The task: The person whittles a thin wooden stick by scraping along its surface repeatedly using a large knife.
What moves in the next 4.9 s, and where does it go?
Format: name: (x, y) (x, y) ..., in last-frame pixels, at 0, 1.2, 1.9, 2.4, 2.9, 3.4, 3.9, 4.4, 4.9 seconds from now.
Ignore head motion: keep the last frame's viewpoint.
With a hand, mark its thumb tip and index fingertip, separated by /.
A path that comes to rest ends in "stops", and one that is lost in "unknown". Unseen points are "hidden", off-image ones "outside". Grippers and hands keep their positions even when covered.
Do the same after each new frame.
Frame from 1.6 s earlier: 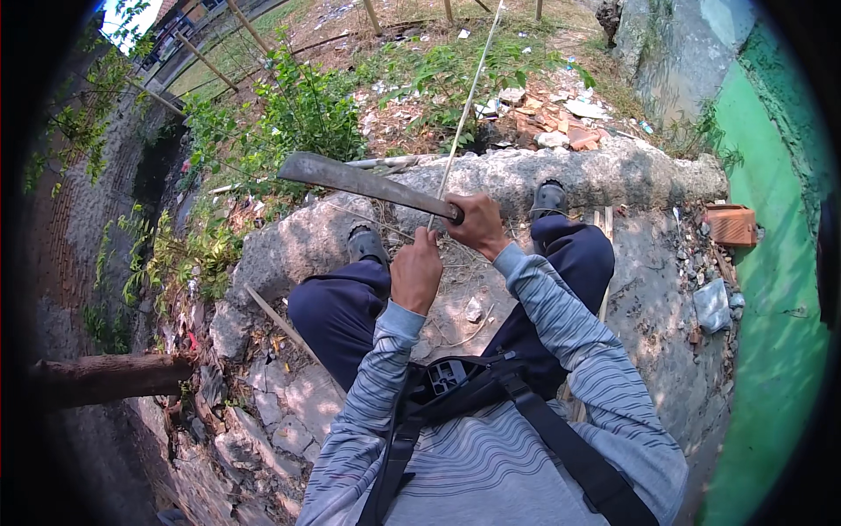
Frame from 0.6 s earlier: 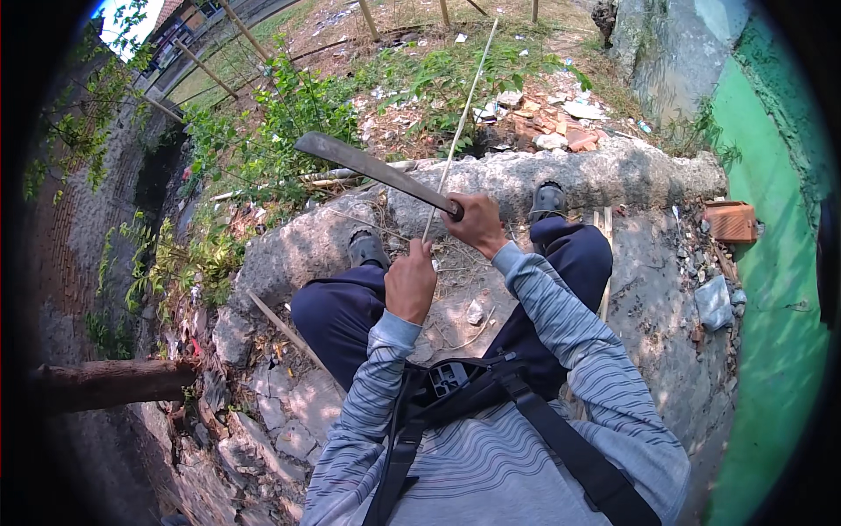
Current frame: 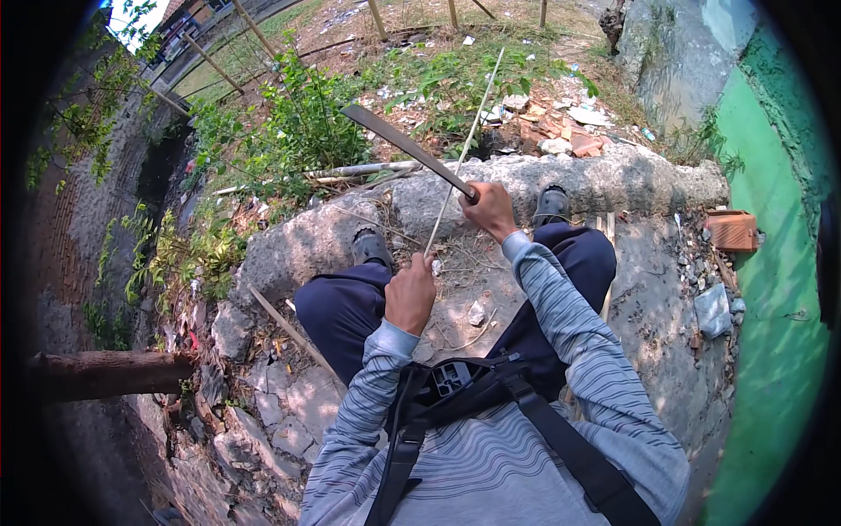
large knife with wooden handle: (415, 151) (433, 134) (435, 132) (499, 132) (400, 168) (377, 214) (383, 197) (409, 153) (400, 166)
thin wooden stick: (464, 153) (465, 176) (465, 177) (443, 197) (448, 146) (456, 138) (458, 139) (459, 147) (459, 146)
left hand: (431, 258)/(419, 267) (425, 283)/(414, 291) (423, 284)/(411, 292) (409, 280)/(405, 291) (418, 252)/(417, 261) (424, 249)/(424, 253) (430, 246)/(435, 255) (430, 257)/(436, 268) (424, 265)/(429, 275)
right hand: (459, 201)/(463, 198) (465, 187)/(470, 185) (468, 185)/(471, 179) (486, 180)/(491, 189) (448, 209)/(457, 208) (443, 236)/(447, 227) (442, 225)/(446, 218) (449, 204)/(455, 204) (450, 204)/(456, 204)

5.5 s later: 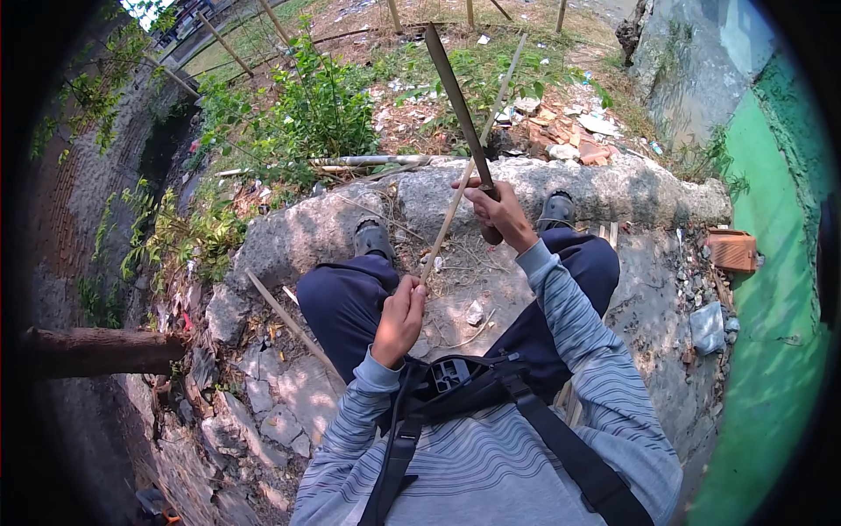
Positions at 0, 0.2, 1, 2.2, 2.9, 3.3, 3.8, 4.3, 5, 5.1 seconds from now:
large knife with wooden handle: (467, 125) (496, 123) (421, 222) (446, 176) (451, 166) (463, 158) (455, 170) (488, 150) (540, 148) (525, 149)
thin wooden stick: (472, 163) (488, 159) (521, 163) (515, 181) (511, 186) (508, 192) (508, 192) (492, 197) (476, 259) (475, 245)
left hand: (421, 287)/(422, 292) (431, 300)/(426, 300) (479, 271)/(476, 276) (466, 289)/(461, 295) (462, 296)/(459, 300) (460, 301)/(455, 303) (456, 301)/(451, 305) (442, 310)/(435, 320) (320, 357)/(298, 330) (343, 356)/(319, 328)
right hand: (467, 192)/(458, 193) (472, 193)/(473, 199) (486, 261)/(499, 259) (486, 245)/(494, 242) (492, 236)/(502, 235) (494, 233)/(504, 235) (491, 239)/(497, 238) (492, 228)/(488, 228) (501, 219)/(514, 226) (486, 222)/(499, 229)

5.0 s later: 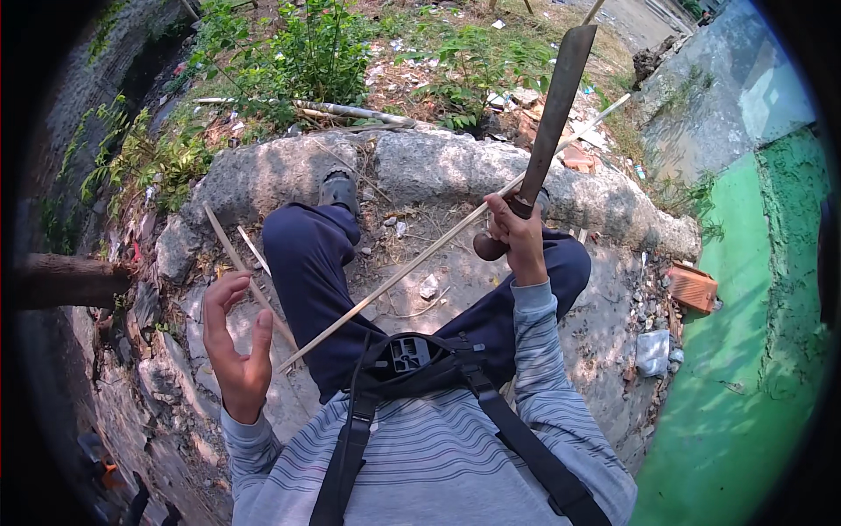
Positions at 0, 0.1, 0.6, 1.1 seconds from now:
large knife with wooden handle: (547, 138) (532, 134) (534, 133) (565, 146)
thin wooden stick: (453, 233) (456, 218) (440, 227) (469, 220)
left hand: (273, 312)/(252, 277) (299, 314)/(276, 279) (366, 292)/(338, 245) (368, 309)/(350, 299)
right hand: (488, 197)/(499, 207) (473, 197)/(484, 207) (480, 190)/(488, 200) (519, 180)/(520, 188)

